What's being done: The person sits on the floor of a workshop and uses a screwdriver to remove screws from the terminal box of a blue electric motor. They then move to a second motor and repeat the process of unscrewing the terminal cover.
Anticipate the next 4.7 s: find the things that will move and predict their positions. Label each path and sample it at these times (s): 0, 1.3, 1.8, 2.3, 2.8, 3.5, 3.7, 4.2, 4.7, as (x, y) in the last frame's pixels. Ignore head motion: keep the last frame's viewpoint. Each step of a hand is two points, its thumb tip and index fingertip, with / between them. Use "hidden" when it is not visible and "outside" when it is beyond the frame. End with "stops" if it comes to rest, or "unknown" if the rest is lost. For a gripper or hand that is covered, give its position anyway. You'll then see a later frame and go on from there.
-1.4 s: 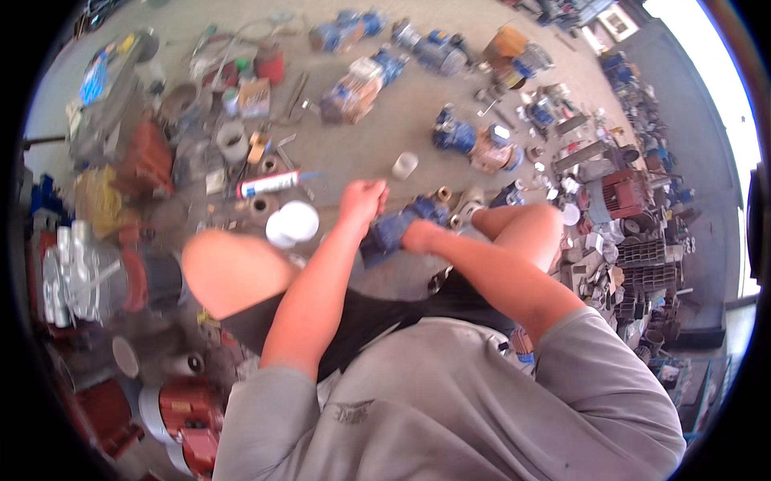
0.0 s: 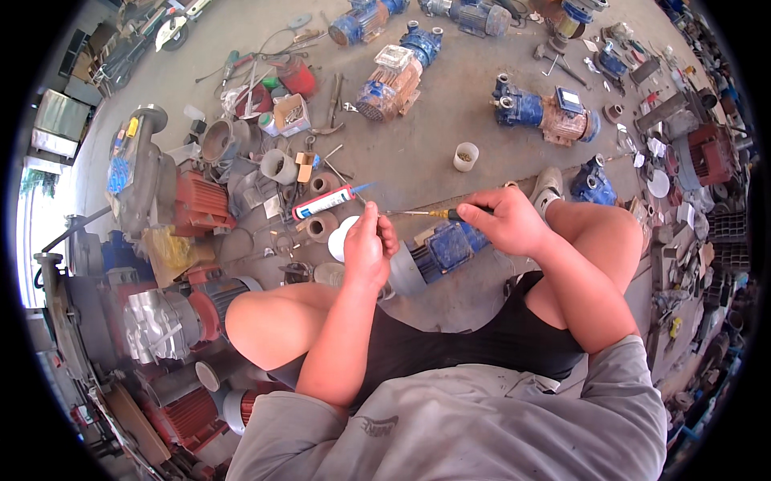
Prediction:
yellow and black screwdriver: (447, 214) (455, 209) (444, 227) (434, 233) hidden hidden hidden (440, 230) (439, 228)
left hand: (368, 204)/(383, 224) (402, 218)/(405, 231) (420, 247)/(420, 243) (422, 243)/(422, 236) (421, 244)/(422, 239) (420, 243)/(421, 244) (424, 239)/(422, 243) (416, 229)/(416, 234) (420, 221)/(420, 221)
right hand: (463, 213)/(464, 215) (472, 216)/(468, 202) (458, 233)/(460, 220) (454, 235)/(446, 226) (444, 243)/(438, 232) (437, 244)/(432, 236) (438, 256)/(433, 251) (425, 245)/(426, 227) (425, 241)/(441, 226)

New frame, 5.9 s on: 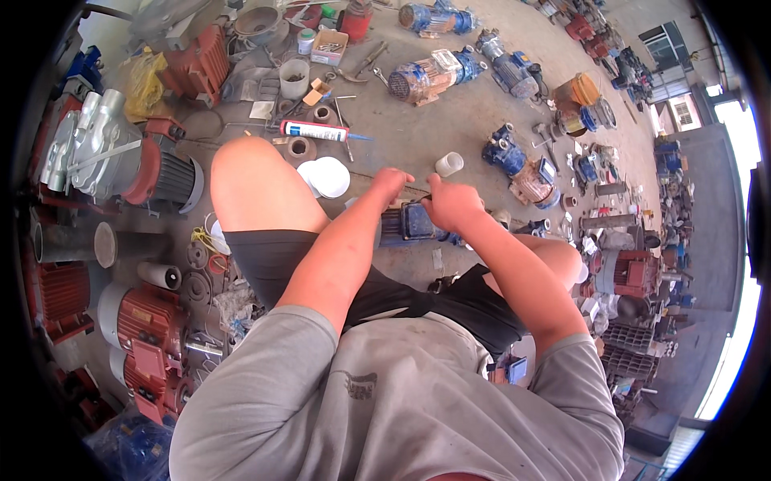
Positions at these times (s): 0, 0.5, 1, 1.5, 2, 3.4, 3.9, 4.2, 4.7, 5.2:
yellow and black screwdriver: (423, 198) (420, 196) (422, 196) (424, 197) (416, 202) hidden hidden hidden (444, 216) (452, 203)
left hand: (403, 179)/(411, 180) (405, 180)/(412, 181) (406, 179)/(412, 181) (404, 182)/(409, 184) (409, 184)/(410, 187) (407, 186)/(403, 194) (406, 184)/(403, 190) (405, 185)/(398, 193) (404, 177)/(403, 183) (409, 159)/(409, 168)
right hand: (424, 198)/(439, 191) (425, 195)/(443, 193) (424, 196)/(438, 191) (432, 202)/(443, 197) (436, 207)/(436, 206) (425, 202)/(428, 201) (431, 204)/(430, 201) (419, 204)/(420, 202) (454, 217)/(450, 216) (466, 211)/(458, 212)

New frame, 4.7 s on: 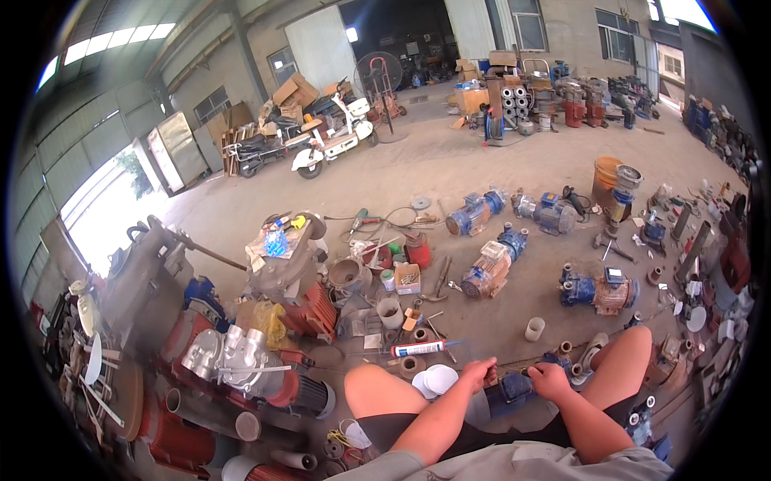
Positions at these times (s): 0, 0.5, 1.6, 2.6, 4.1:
yellow and black screwdriver: (523, 372) (525, 360) (556, 383) (547, 394) (538, 381)
left hand: (493, 357)/(494, 362) (489, 344)/(492, 350) (532, 375)/(535, 379) (534, 395)/(538, 392) (524, 397)/(529, 402)
right hand: (529, 369)/(529, 369) (536, 360)/(533, 364) (560, 382)/(562, 376) (551, 396)/(552, 389) (546, 375)/(552, 365)

